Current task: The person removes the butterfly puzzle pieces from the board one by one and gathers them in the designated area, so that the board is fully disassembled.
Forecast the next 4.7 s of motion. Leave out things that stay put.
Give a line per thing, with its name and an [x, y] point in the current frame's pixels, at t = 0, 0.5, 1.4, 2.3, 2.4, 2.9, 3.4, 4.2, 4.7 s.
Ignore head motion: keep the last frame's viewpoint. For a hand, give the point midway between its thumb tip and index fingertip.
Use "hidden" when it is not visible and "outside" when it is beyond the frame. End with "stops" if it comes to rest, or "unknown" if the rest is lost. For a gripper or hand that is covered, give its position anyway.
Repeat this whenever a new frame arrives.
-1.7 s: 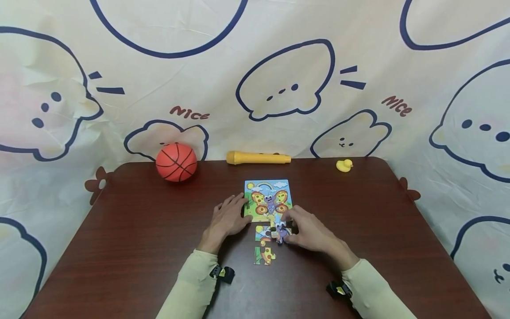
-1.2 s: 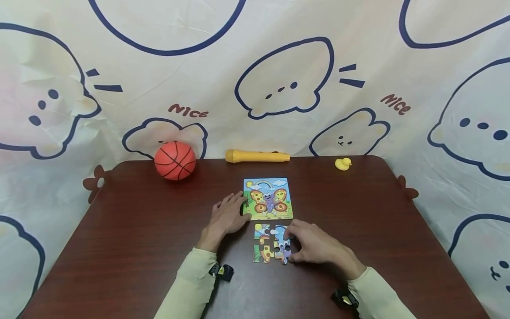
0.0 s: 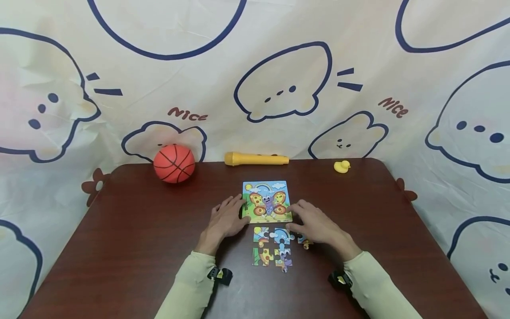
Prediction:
puzzle piece with yellow spotted wing: [280, 200] [280, 200] [280, 200] [280, 199] [280, 198] [284, 197] [295, 207] [299, 232] [302, 250]
right hand: [281, 221] [281, 210] [277, 200] [278, 197] [278, 197] [283, 195] [293, 205] [298, 229] [300, 246]

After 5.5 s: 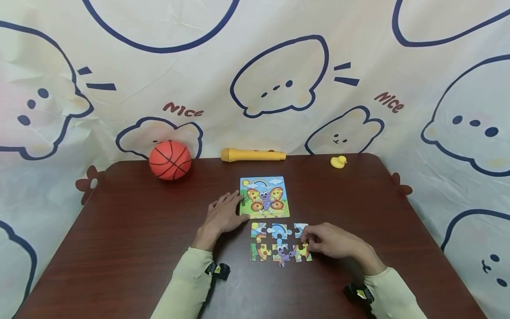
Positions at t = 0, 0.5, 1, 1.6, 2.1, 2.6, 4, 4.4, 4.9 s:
green grass corner puzzle piece: [249, 210] [249, 210] [249, 210] [249, 210] [249, 210] [250, 210] [260, 218] [260, 231] [259, 253]
right hand: [300, 245] [285, 223] [269, 210] [254, 210] [250, 209] [250, 208] [260, 216] [262, 231] [257, 252]

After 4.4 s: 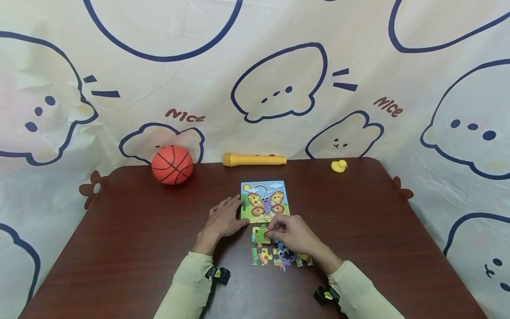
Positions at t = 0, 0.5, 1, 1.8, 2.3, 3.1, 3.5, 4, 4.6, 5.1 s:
green grass corner puzzle piece: [261, 235] [260, 257] [260, 272] [261, 283] stops
right hand: [262, 234] [258, 255] [261, 267] [262, 270] [271, 238] [270, 218] [265, 214] [263, 211] stops

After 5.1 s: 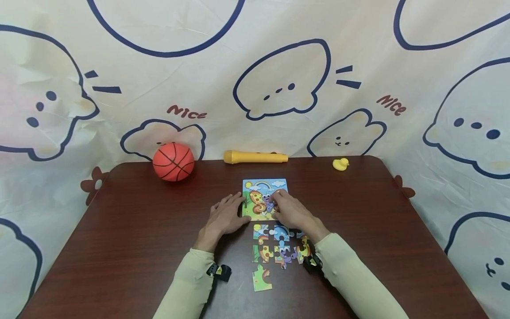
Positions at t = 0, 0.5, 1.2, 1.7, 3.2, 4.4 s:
puzzle piece with butterfly tail and orange wing: [267, 207] [269, 209] [281, 218] [282, 239] [286, 276] [286, 277]
right hand: [265, 208] [266, 208] [280, 219] [282, 238] [284, 265] [282, 218]

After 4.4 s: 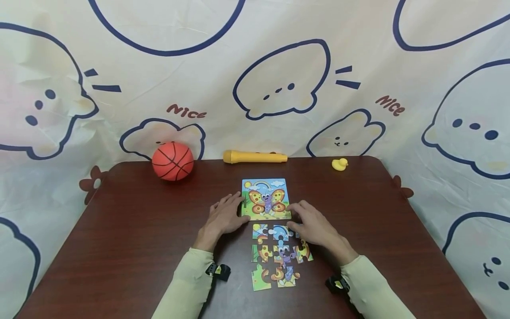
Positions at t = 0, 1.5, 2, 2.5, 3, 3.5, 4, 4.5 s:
corner puzzle piece with orange wing: [282, 211] [281, 210] [282, 209] [289, 216] [295, 228] [301, 246] [307, 264] [310, 274]
right hand: [282, 218] [277, 208] [280, 206] [288, 213] [293, 225] [299, 242] [305, 257] [309, 267]

